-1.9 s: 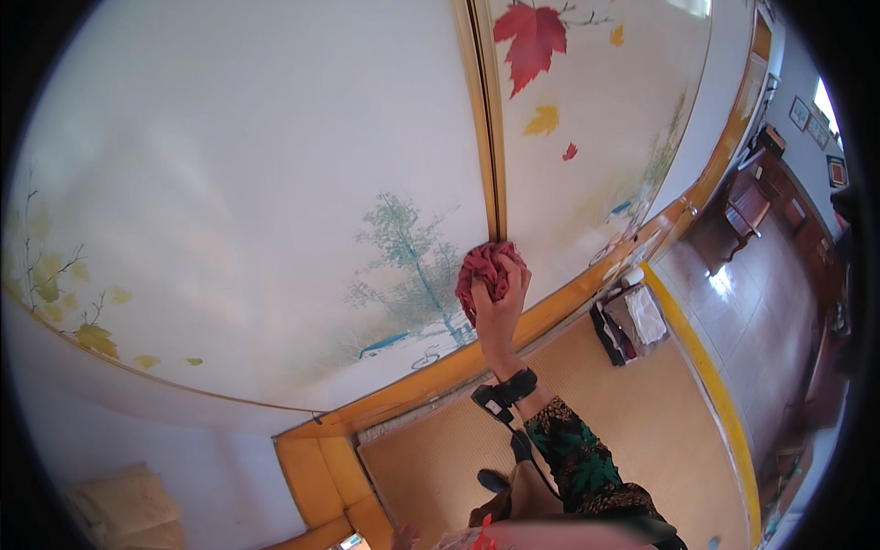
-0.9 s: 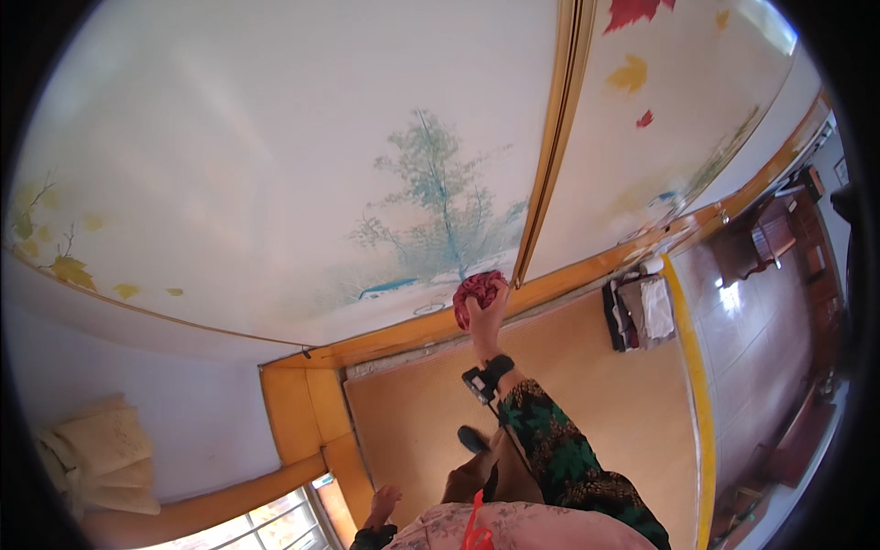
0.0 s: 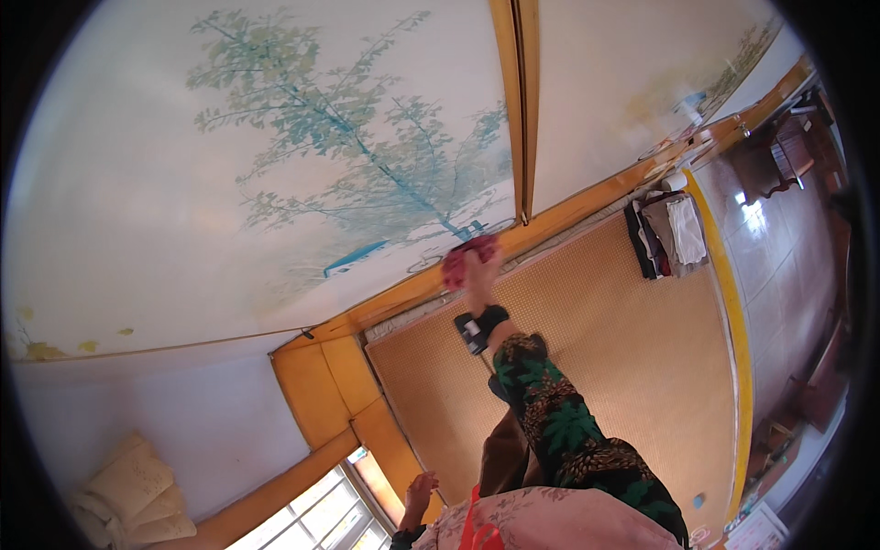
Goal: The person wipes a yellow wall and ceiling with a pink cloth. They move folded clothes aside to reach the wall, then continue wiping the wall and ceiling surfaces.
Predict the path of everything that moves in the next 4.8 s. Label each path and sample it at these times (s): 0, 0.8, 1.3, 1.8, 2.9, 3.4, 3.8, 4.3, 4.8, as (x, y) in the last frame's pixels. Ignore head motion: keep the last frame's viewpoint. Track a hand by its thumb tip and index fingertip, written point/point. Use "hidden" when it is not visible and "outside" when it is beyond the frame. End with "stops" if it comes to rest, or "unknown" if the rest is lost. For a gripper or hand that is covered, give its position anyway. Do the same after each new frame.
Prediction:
crumpled pink cloth: (470, 260) (447, 276) (413, 292) (373, 312) (338, 334) (336, 334) (331, 335) (329, 331) (279, 346)
left hand: (429, 477)/(434, 474) (429, 472)/(434, 467) (388, 477)/(393, 472) (383, 481)/(389, 480) (391, 494)/(396, 492) (391, 494)/(397, 491) (391, 493)/(398, 491) (394, 491)/(400, 490) (397, 483)/(403, 480)
right hand: (466, 251)/(477, 243) (442, 265)/(455, 255) (411, 283)/(428, 274) (373, 303)/(386, 292) (333, 321)/(345, 312) (330, 322)/(333, 317) (330, 317)/(333, 312) (327, 314)/(324, 312) (280, 327)/(276, 326)

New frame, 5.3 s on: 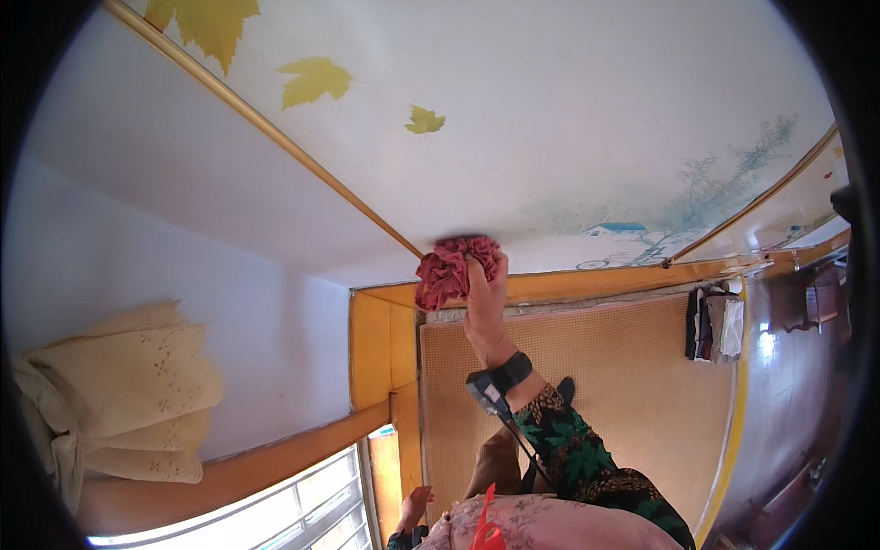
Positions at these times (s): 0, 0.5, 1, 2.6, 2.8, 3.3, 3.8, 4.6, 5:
crumpled pink cloth: (455, 269) (459, 272) (533, 280) (599, 269) (635, 273) (662, 257) (690, 236) (733, 210) (755, 203)
left hand: (427, 486)/(431, 486) (431, 480)/(434, 479) (429, 486)/(432, 487) (437, 453)/(438, 452) (435, 452)/(436, 452) (458, 441)/(459, 439) (457, 437)/(456, 437) (438, 429)/(439, 428) (443, 440)/(443, 438)
right hand: (472, 263)/(480, 251) (469, 267)/(481, 254) (548, 269)/(557, 266) (597, 265)/(611, 263) (640, 266)/(648, 264) (665, 256)/(675, 251) (688, 241)/(703, 233) (728, 208)/(744, 201) (754, 191)/(771, 184)

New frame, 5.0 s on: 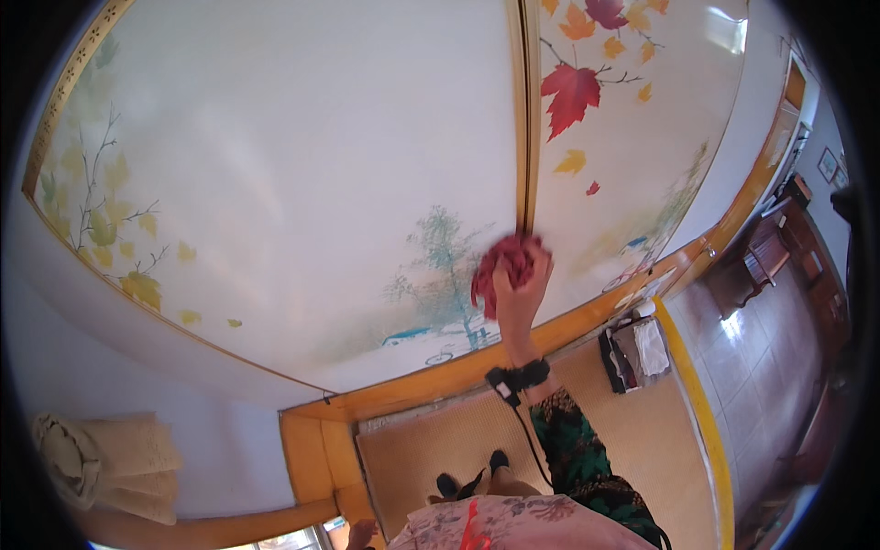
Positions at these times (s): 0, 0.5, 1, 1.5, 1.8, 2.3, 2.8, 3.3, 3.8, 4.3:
crumpled pink cloth: (506, 271) (471, 339) (475, 345) (444, 342) (446, 358) (401, 341) (377, 362) (415, 379) (379, 388) (320, 400)
left hand: (372, 517)/(375, 517) (377, 524)/(381, 527) (387, 536)/(392, 536) outside outside (381, 549)/(386, 549) outside outside outside outside
right hand: (501, 262)/(523, 244) (467, 329)/(484, 317) (465, 343)/(485, 330) (436, 345)/(453, 331) (436, 353)/(454, 343) (388, 352)/(406, 333) (365, 369)/(380, 352) (409, 372)/(425, 365) (373, 382)/(387, 372) (325, 389)/(322, 386)

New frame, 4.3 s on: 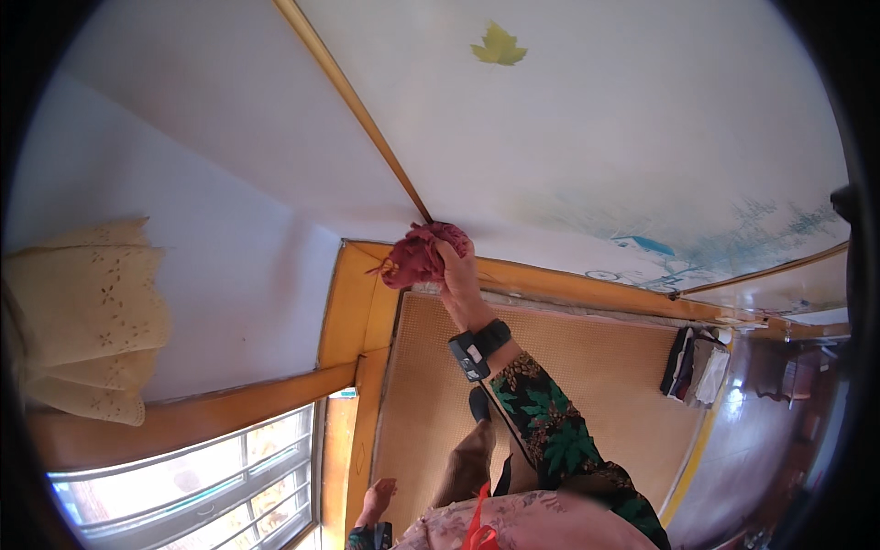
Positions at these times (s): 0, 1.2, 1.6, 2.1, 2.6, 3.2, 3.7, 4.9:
crumpled pink cloth: (425, 254) (442, 236) (407, 125) (441, 70) (469, 200) (542, 232) (570, 246) (459, 358)
left hand: (392, 483)/(395, 482) (398, 478)/(401, 477) (397, 471)/(401, 472) (396, 469)/(398, 468) (395, 465)/(399, 465) (395, 455)/(399, 456) (396, 467)/(401, 468) (435, 453)/(436, 448)
right hand: (440, 242)/(437, 235) (426, 249)/(433, 219) (389, 180)/(374, 138) (407, 127)/(394, 81) (466, 230)/(445, 209) (539, 258)/(523, 243) (565, 265)/(548, 249) (478, 343)/(457, 328)

